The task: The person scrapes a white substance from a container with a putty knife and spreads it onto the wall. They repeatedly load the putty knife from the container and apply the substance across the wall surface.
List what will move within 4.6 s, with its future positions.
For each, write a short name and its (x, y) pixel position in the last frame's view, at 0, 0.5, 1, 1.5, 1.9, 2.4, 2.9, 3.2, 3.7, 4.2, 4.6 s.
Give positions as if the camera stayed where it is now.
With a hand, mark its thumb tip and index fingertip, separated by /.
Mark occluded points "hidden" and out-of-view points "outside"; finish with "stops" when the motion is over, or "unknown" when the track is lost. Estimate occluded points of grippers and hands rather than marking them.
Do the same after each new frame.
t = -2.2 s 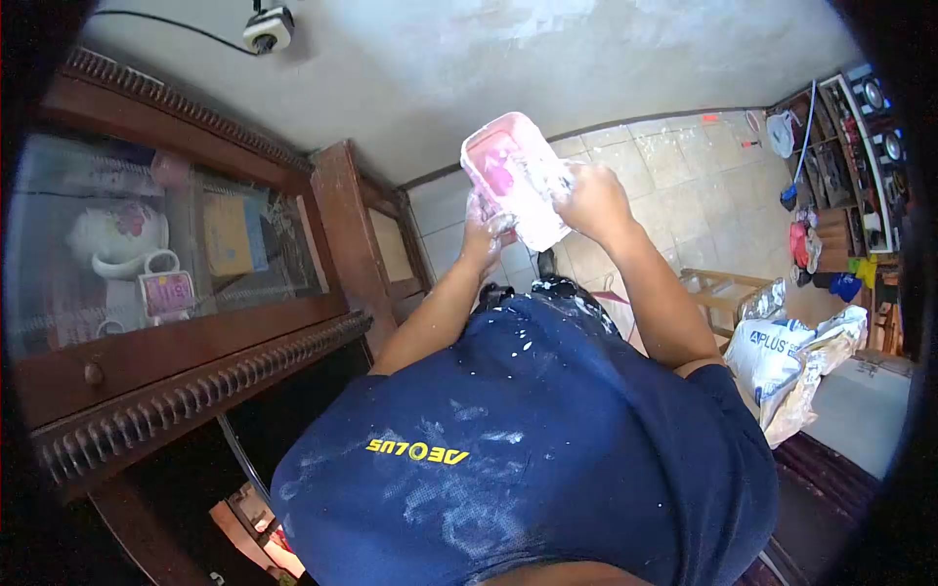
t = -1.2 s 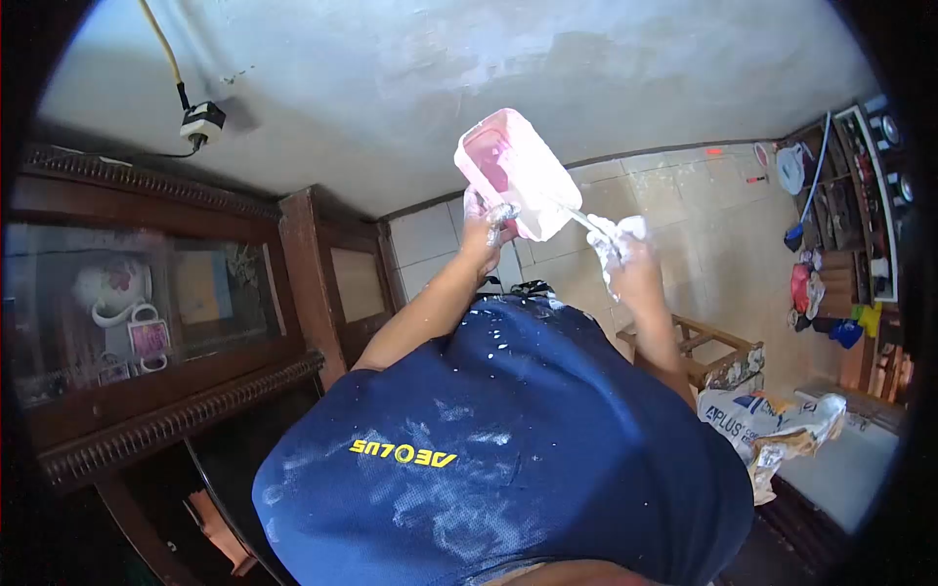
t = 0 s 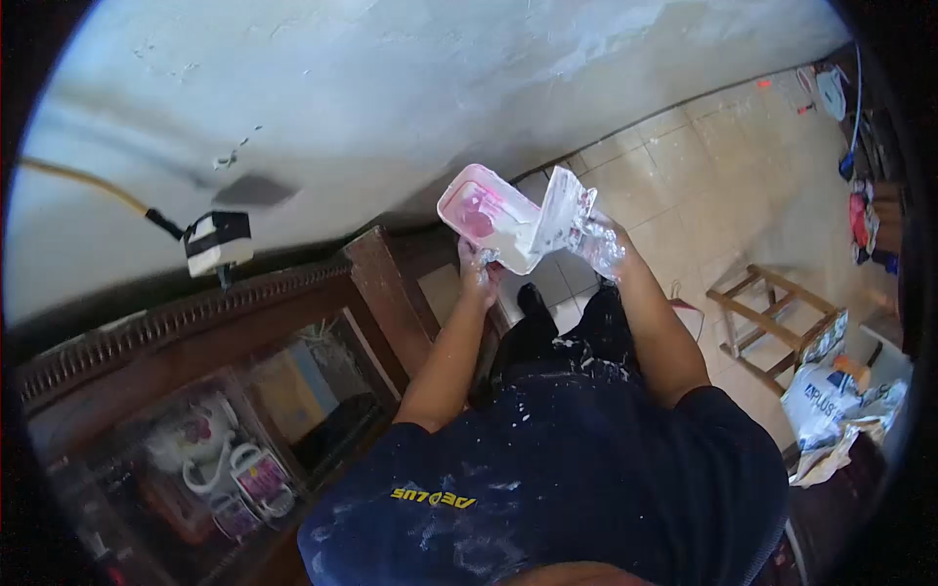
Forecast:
pink plastic container: (491, 218) (466, 237) (475, 244) (480, 247) (484, 250) (479, 264) (463, 281) (463, 276) (463, 268) (475, 265) (458, 267)
wide putty knife: (561, 214) (521, 144) (525, 135) (537, 144) (527, 169) (518, 170) (469, 158) (487, 169) (515, 211) (470, 140) (500, 161)
left hand: (492, 247)/(477, 226) (457, 261)/(453, 243) (472, 270)/(464, 249) (476, 270)/(470, 251) (481, 274)/(472, 255) (474, 291)/(465, 268) (460, 307)/(459, 284) unknown
right hand: (586, 220)/(570, 201) (538, 149)/(530, 143) (538, 145)/(532, 139) (543, 161)/(537, 157) (535, 183)/(531, 182) (528, 185)/(523, 184) (475, 168)/(473, 165) (495, 188)/(489, 187) (529, 226)/(525, 224) (482, 159)/(479, 154) (510, 179)/(507, 173)

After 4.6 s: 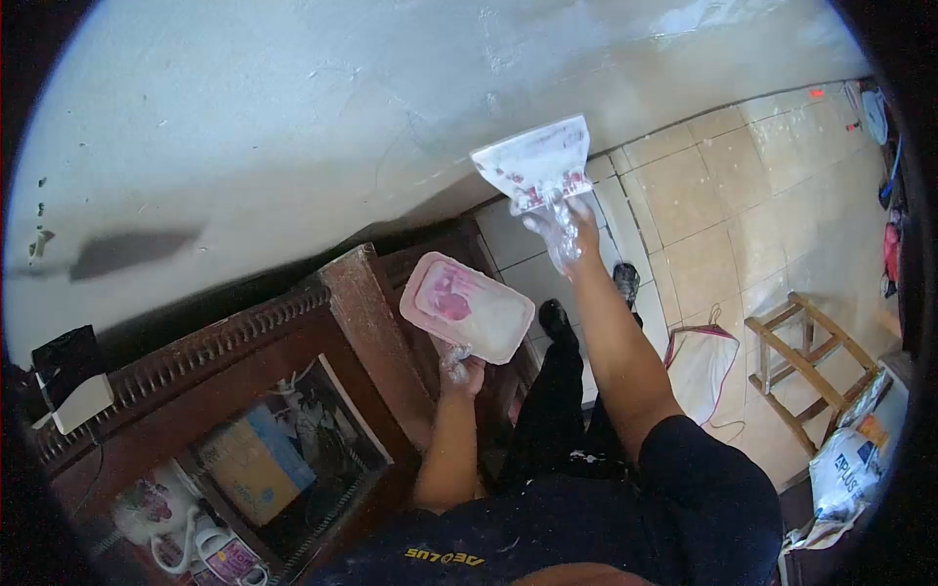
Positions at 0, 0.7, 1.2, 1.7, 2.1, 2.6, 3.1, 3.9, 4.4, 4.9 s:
pink plastic container: (467, 308) (468, 311) (487, 296) (555, 400) (578, 445) (603, 491) (724, 456) (836, 415) (843, 373) (841, 333)
wide putty knife: (536, 164) (507, 120) (647, 259) (618, 457) (622, 532) (660, 584) (747, 579) (868, 431) hidden (851, 461)
left hand: (462, 350)/(454, 314) (462, 350)/(457, 320) (474, 344)/(460, 292) (514, 461)/(501, 360) (540, 505)/(534, 410) (555, 542)/(541, 444) (677, 522)/(664, 424) (800, 481)/(795, 401) (806, 461)/(776, 370) (815, 418)/(778, 332)
right hand: (551, 194)/(545, 183) (524, 148)/(519, 137) (674, 285)/(673, 261) (630, 517)/(662, 480) (631, 566)/(656, 540) outside/(684, 578) outside/(762, 574) (862, 465)/(876, 427) unknown

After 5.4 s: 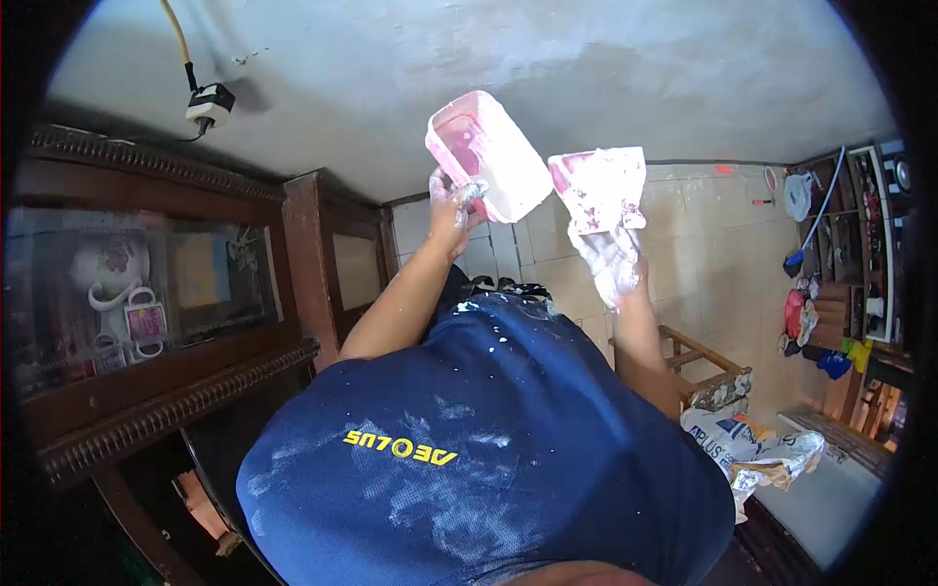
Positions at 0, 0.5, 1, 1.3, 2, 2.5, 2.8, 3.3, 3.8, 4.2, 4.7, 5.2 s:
pink plastic container: (488, 157) (445, 175) (430, 188) (429, 193) (408, 187) (361, 214) (350, 230) (362, 254) (362, 257) (365, 259) (369, 248) (395, 188)
wide putty knife: (599, 189) (541, 188) (480, 188) (487, 216) (491, 179) (399, 195) (399, 167) (379, 140) (390, 146) (391, 162) (422, 194) (459, 159)
left hand: (481, 185)/(459, 165) (442, 205)/(416, 187) (437, 219)/(402, 189) (443, 224)/(407, 205) (409, 217)/(380, 199) (360, 240)/(343, 229) (341, 248)/(333, 242) (354, 275)/(344, 257) (355, 275)/(345, 260) (359, 278)/(349, 260) (363, 269)/(351, 250) (390, 211)/(377, 192)
right hand: (623, 216)/(608, 202) (564, 208)/(558, 199) (509, 209)/(514, 200) (514, 216)/(514, 227) (537, 208)/(506, 197) (431, 200)/(412, 196) (412, 175)/(422, 162) (388, 149)/(389, 143) (391, 155)/(391, 151) (396, 170)/(397, 167) (430, 208)/(431, 203) (469, 175)/(468, 175)

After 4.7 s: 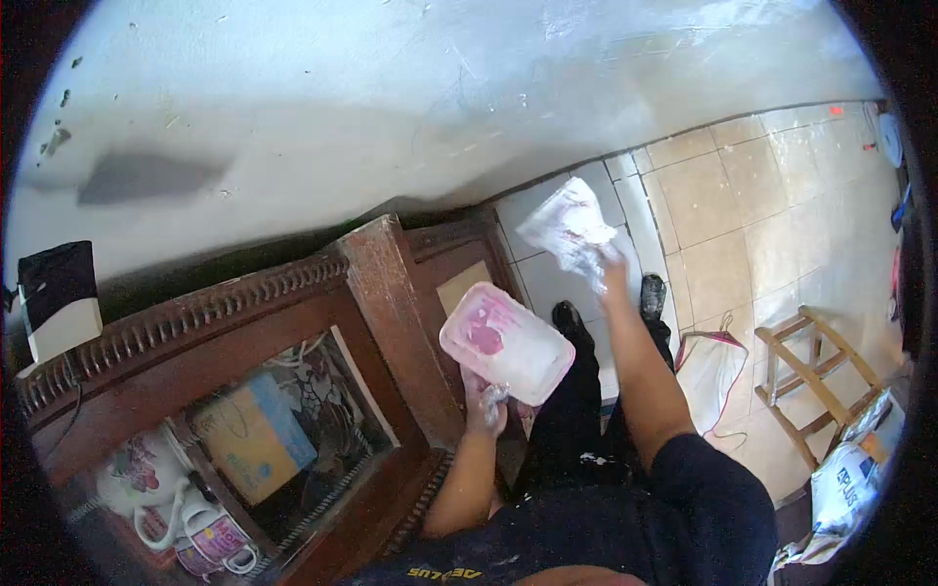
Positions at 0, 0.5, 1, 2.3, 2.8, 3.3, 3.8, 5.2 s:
pink plastic container: (507, 343) (539, 246) (544, 255) (511, 259) (494, 287) (507, 341) (520, 348) (538, 348)
wide putty knife: (566, 223) (659, 186) (568, 251) (577, 275) (556, 253) (474, 174) (497, 166) (522, 108)
left hand: (506, 388)/(476, 345) (544, 299)/(504, 252) (554, 310)/(511, 253) (517, 309)/(486, 268) (500, 329)/(469, 298) (508, 383)/(488, 344) (513, 388)/(494, 345) (528, 385)/(508, 340)
right hand: (585, 247)/(583, 236) (684, 222)/(680, 218) (598, 292)/(599, 267) (647, 286)/(608, 275) (575, 239)/(560, 226) (497, 191)/(496, 181) (522, 189)/(520, 176) (549, 137)/(550, 121)

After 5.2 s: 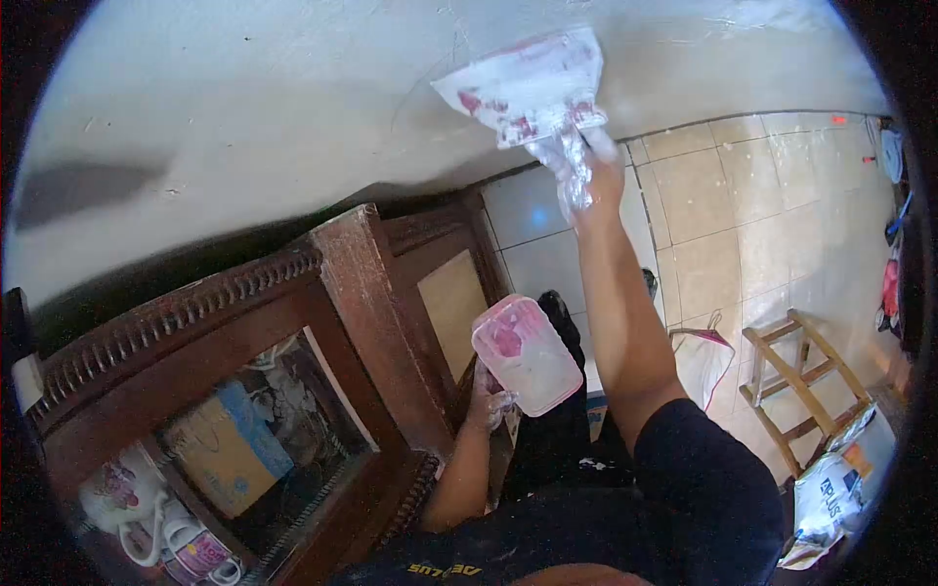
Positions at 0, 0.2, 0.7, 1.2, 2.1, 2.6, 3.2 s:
pink plastic container: (528, 355) (530, 353) (529, 352) (524, 352) (529, 347) (529, 352) (793, 387)
wide putty knife: (528, 88) (535, 147) (554, 124) (485, 113) (476, 183) (578, 228) (879, 394)
left hand: (517, 396)/(495, 345) (517, 397)/(500, 347) (518, 395)/(497, 346) (515, 395)/(496, 346) (518, 387)/(498, 340) (515, 396)/(501, 345) (756, 458)/(748, 353)
right hand: (560, 124)/(560, 105) (554, 177)/(557, 164) (580, 144)/(576, 137) (499, 135)/(496, 125) (515, 218)/(514, 203) (600, 250)/(597, 237) (872, 433)/(886, 409)

